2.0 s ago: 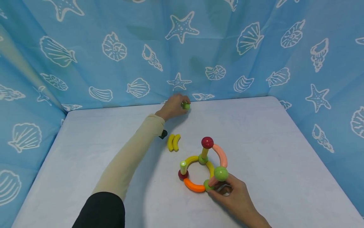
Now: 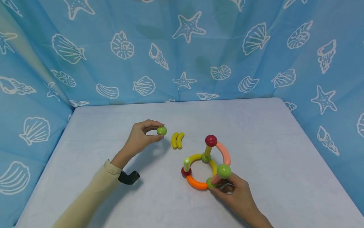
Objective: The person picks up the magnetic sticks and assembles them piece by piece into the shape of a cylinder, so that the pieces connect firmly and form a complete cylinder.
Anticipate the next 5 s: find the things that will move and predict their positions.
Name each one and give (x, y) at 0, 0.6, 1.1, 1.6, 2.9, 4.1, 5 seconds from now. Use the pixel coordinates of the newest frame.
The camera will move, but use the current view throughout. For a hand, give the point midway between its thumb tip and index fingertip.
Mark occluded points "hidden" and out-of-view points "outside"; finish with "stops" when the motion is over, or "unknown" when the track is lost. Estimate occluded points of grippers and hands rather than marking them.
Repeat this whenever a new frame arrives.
green magnetic ball: (162, 131) (169, 147) (181, 153) (187, 157) (189, 163) stops
left hand: (168, 131) (174, 146) (187, 153) (192, 157) (173, 141) (177, 135) (172, 140)

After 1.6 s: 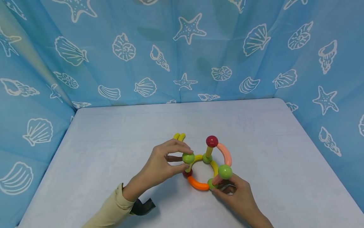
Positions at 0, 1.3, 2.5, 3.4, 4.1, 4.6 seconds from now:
yellow curved magnetic stick: (176, 137) (176, 137) (174, 141) (169, 144) (173, 144) (180, 144)
left hand: (193, 158) (174, 142) (178, 136) (174, 141) (178, 140) (184, 141)

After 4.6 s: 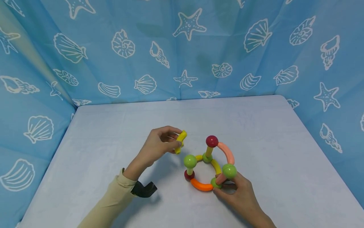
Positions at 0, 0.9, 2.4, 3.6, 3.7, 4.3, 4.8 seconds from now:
magnetic stick and ball frame: (210, 165) (209, 165) (210, 166) (207, 162) (206, 161) stops
green magnetic ball: (190, 161) (190, 161) (190, 161) (189, 145) (189, 143) (189, 139) (189, 139)
yellow curved magnetic stick: (180, 141) (189, 142) (196, 145) (205, 137) stops
left hand: (184, 138) (194, 139) (189, 156) (190, 159) (189, 157) (182, 146) (183, 135)
right hand: (218, 183) (218, 183) (218, 183) (208, 185) (206, 185) (217, 177) (219, 159)

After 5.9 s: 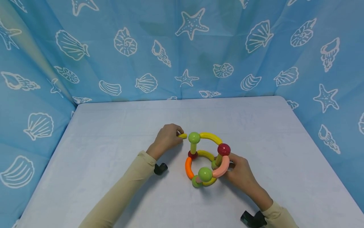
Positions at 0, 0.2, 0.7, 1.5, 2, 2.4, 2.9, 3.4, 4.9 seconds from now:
yellow curved magnetic stick: (181, 136) (180, 137) (176, 140) (179, 149) (184, 156) (186, 156) (188, 158) (187, 153) (188, 154)
left hand: (185, 136) (186, 137) (182, 137) (185, 144) (189, 150) (192, 150) (193, 151) (192, 147) (193, 147)
right hand: (219, 163) (218, 163) (218, 164) (219, 165) (219, 165) (218, 166) (217, 166) (216, 167) (212, 139)

